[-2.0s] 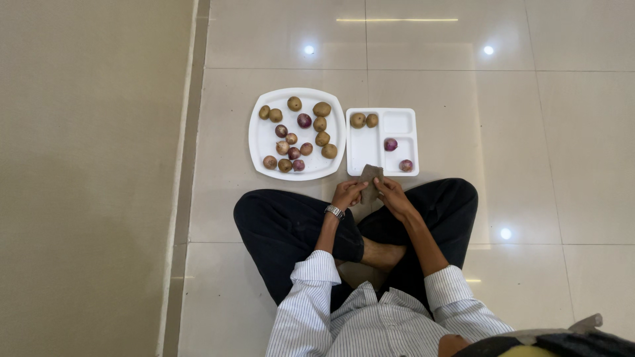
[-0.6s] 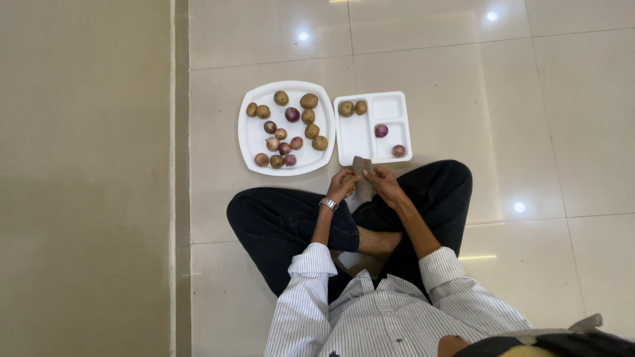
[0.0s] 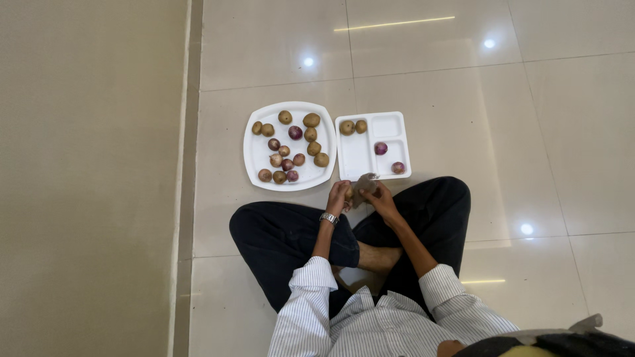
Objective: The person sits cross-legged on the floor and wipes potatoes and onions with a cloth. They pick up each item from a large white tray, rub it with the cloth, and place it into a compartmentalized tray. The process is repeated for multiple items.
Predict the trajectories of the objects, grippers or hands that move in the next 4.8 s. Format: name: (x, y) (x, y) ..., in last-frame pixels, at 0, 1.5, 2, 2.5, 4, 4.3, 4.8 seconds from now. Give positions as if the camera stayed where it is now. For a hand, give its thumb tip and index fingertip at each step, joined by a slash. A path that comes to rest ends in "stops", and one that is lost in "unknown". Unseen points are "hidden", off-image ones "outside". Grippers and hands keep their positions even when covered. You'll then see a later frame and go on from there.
grey-brown cloth: (363, 187) (341, 165) (334, 157) (330, 144) (330, 132) stops
yellow-brown potato: (349, 192) hidden hidden (330, 152) (336, 159) (335, 153) (335, 143)
left hand: (349, 182)/(351, 183) (334, 157)/(337, 165) (328, 155)/(333, 161) (321, 150)/(328, 154) (325, 150)/(335, 152) (327, 141)/(340, 145) (330, 140)/(340, 142)
right hand: (362, 191)/(363, 182) (350, 182)/(346, 169) (339, 166)/(335, 154) (336, 152)/(333, 146) (333, 148)/(330, 144) (334, 145)/(333, 139) (337, 139)/(336, 136)

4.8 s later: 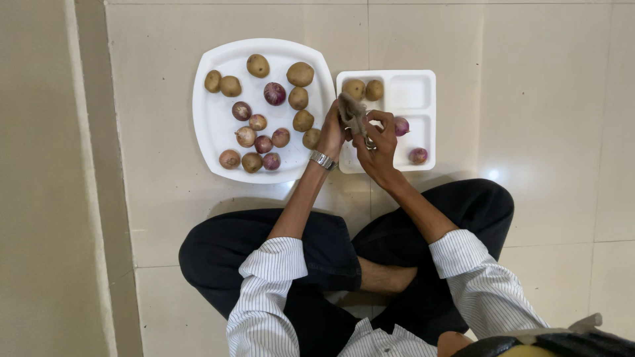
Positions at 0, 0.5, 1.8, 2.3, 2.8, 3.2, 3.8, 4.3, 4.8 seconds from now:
grey-brown cloth: (353, 115) (369, 99) (358, 126) (350, 124) (353, 129) (351, 134) (364, 109) (357, 116) (372, 104)
yellow-brown potato: (348, 115) (357, 107) (349, 115) (346, 121) (344, 126) (342, 129) (349, 125) (345, 124) (358, 124)
left hand: (338, 104)/(351, 108) (365, 117)/(359, 101) (345, 129)/(356, 105) (354, 120)/(336, 104) (356, 134)/(343, 108) (347, 137)/(341, 111) (352, 126)/(348, 111) (348, 118)/(342, 105) (364, 128)/(359, 110)
right hand: (359, 125)/(358, 118) (374, 106)/(363, 108) (359, 128)/(354, 121) (349, 141)/(349, 108) (347, 148)/(346, 115) (353, 144)/(348, 121) (360, 118)/(357, 109) (358, 125)/(353, 107) (366, 106)/(363, 103)

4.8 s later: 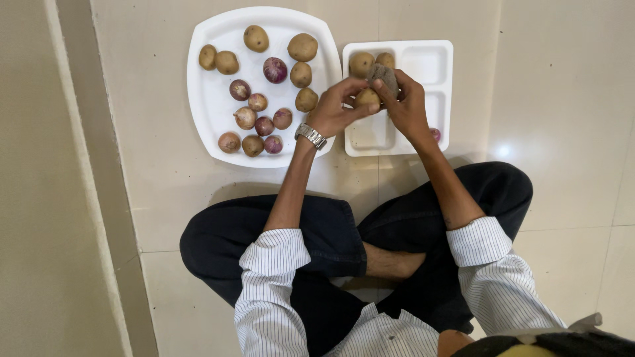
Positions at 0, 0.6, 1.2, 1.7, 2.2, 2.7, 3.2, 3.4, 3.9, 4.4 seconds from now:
grey-brown cloth: (383, 79) (375, 94) (366, 97) (371, 97) (380, 82) (367, 96) (383, 76) (364, 95) (365, 91) (356, 101)
yellow-brown potato: (367, 101) (353, 96) (350, 101) (358, 110) (364, 97) (364, 92) (363, 87) (359, 92) (349, 103) (346, 103)
left hand: (374, 106)/(368, 85) (361, 107)/(356, 83) (361, 114)/(359, 91) (365, 124)/(354, 107) (370, 115)/(358, 81) (368, 120)/(365, 96) (358, 81)/(364, 78) (348, 75)/(363, 86) (344, 81)/(352, 91) (345, 85)/(354, 89)
right hand: (377, 82)/(373, 78) (362, 103)/(366, 81) (360, 106)/(364, 86) (362, 109)/(364, 82) (373, 96)/(379, 72) (369, 99)/(373, 79) (382, 87)/(382, 73) (366, 105)/(372, 80) (364, 104)/(370, 79) (360, 108)/(368, 83)

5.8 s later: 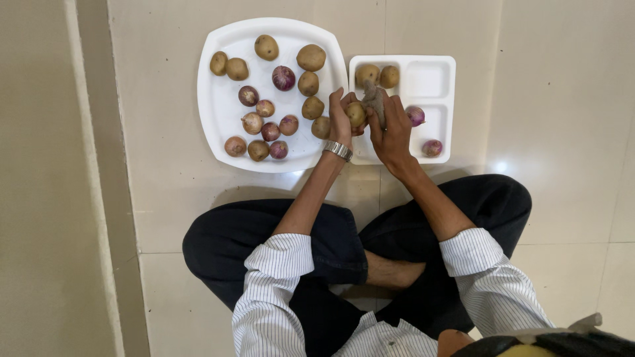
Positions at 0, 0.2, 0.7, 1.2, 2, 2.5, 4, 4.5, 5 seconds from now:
grey-brown cloth: (374, 101) (363, 111) (373, 111) (376, 105) (357, 119) (358, 118) (389, 95) (322, 222) (355, 168)
yellow-brown potato: (355, 114) (350, 107) (353, 111) (357, 116) hidden hidden (368, 102) (321, 62) (350, 100)
left hand: (338, 88)/(353, 108) (336, 92)/(354, 99) (354, 98)/(357, 105) (352, 96)/(349, 105) (347, 84)/(350, 99) (348, 89)/(356, 90) (368, 91)/(370, 89) (313, 50)/(318, 43) (371, 91)/(358, 76)
right hand: (367, 115)/(373, 94) (363, 121)/(370, 97) (372, 114)/(374, 102) (371, 114)/(368, 108) (354, 126)/(358, 108) (356, 131)/(362, 103) (382, 100)/(382, 96) (305, 216)/(300, 206) (304, 222)/(302, 213)

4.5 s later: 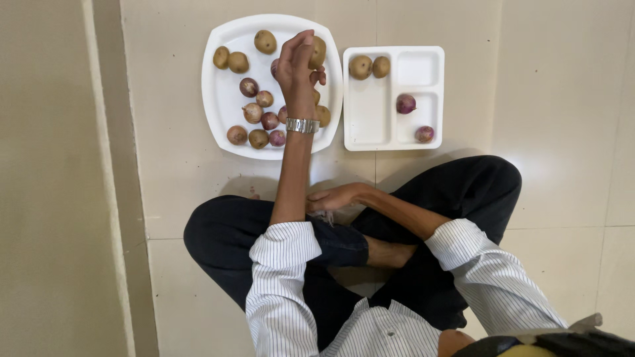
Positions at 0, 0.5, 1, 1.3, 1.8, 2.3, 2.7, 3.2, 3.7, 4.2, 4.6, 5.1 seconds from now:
grey-brown cloth: (321, 213) (351, 158) (393, 82) (363, 103) (370, 106) (374, 102) (372, 101) (362, 105) (370, 101) (359, 109) (367, 102) (371, 97)
yellow-brown potato: (315, 53) (341, 86) (337, 95) (342, 108) (354, 108) (356, 103) (352, 103) (344, 106) (346, 102) (340, 104) (343, 102) (346, 104)
left hand: (306, 40)/(311, 34) (361, 76)/(349, 63) (333, 85)/(350, 79) (336, 93)/(353, 88) (349, 100)/(358, 89) (352, 97)/(355, 85) (347, 95)/(353, 86) (344, 92)/(350, 87) (344, 97)/(348, 88) (346, 97)/(347, 90) (348, 99)/(347, 90) (351, 104)/(349, 92)
right hand: (303, 207)/(300, 199) (303, 213)/(301, 205) (389, 80)/(382, 84) (358, 104)/(366, 88) (366, 108)/(372, 96) (366, 105)/(377, 92) (363, 108)/(376, 94) (357, 115)/(369, 96) (362, 108)/(374, 92) (356, 112)/(369, 94) (361, 102)/(367, 97) (359, 101)/(373, 93)

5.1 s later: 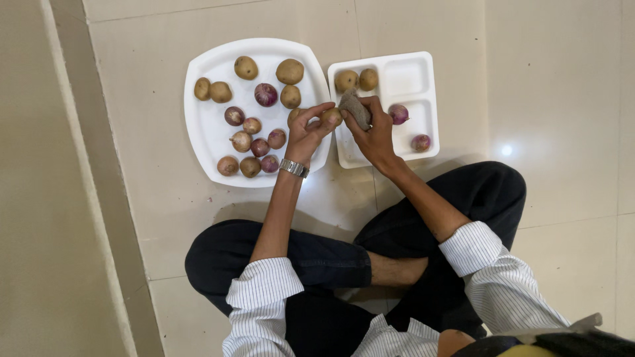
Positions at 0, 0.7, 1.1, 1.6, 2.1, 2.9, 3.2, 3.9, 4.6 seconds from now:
grey-brown cloth: (354, 109) (351, 116) (354, 113) (355, 114) (355, 113) (341, 124) (342, 121) (334, 134) (331, 138)
yellow-brown potato: (331, 117) (327, 115) (330, 113) (332, 114) (332, 119) (322, 128) (330, 139) (314, 140) (307, 139)
left hand: (336, 117)/(334, 105) (328, 109)/(331, 103) (332, 109)/(331, 102) (329, 109)/(333, 102) (323, 116)/(330, 104) (314, 115)/(327, 115) (323, 116)/(337, 134) (310, 122)/(311, 129) (302, 125)/(303, 126)
right hand: (343, 114)/(356, 104) (342, 123)/(350, 103) (345, 119)/(353, 101) (347, 115)/(354, 101) (345, 117)/(352, 103) (335, 134)/(339, 113) (335, 127)/(340, 109) (331, 145)/(334, 122) (327, 146)/(329, 125)

